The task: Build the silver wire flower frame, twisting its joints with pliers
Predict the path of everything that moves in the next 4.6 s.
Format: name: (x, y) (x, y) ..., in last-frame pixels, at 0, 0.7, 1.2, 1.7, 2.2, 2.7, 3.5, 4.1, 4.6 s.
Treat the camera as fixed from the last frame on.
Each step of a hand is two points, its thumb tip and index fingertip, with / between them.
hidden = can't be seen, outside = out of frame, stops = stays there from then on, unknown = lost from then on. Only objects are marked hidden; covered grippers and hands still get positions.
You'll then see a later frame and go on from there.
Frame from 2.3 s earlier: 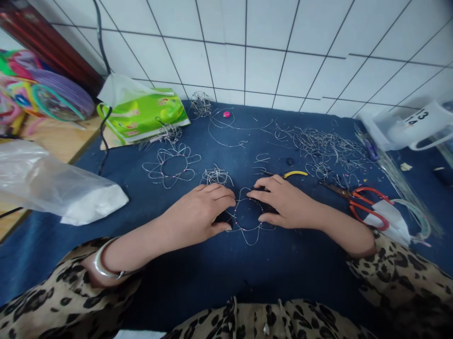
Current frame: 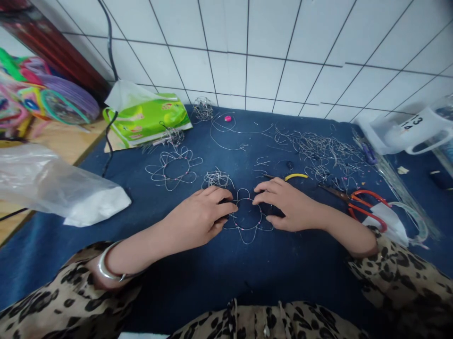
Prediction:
silver wire flower frame: (247, 215) (247, 214) (249, 216) (249, 217) (252, 213) (253, 222) (250, 227) (247, 229) (247, 225)
left hand: (222, 217)/(239, 211) (222, 218)/(238, 208) (225, 216)/(236, 206) (225, 216)/(233, 208) (230, 212)/(238, 207) (237, 216)/(239, 211) (242, 214)/(240, 212) stops
right hand: (271, 216)/(255, 205) (266, 214)/(253, 198) (268, 215)/(258, 203) (270, 215)/(263, 206) (261, 204)/(255, 189) (261, 206)/(254, 203) (257, 210)/(254, 209) (260, 203)/(251, 209) (256, 216)/(258, 221)

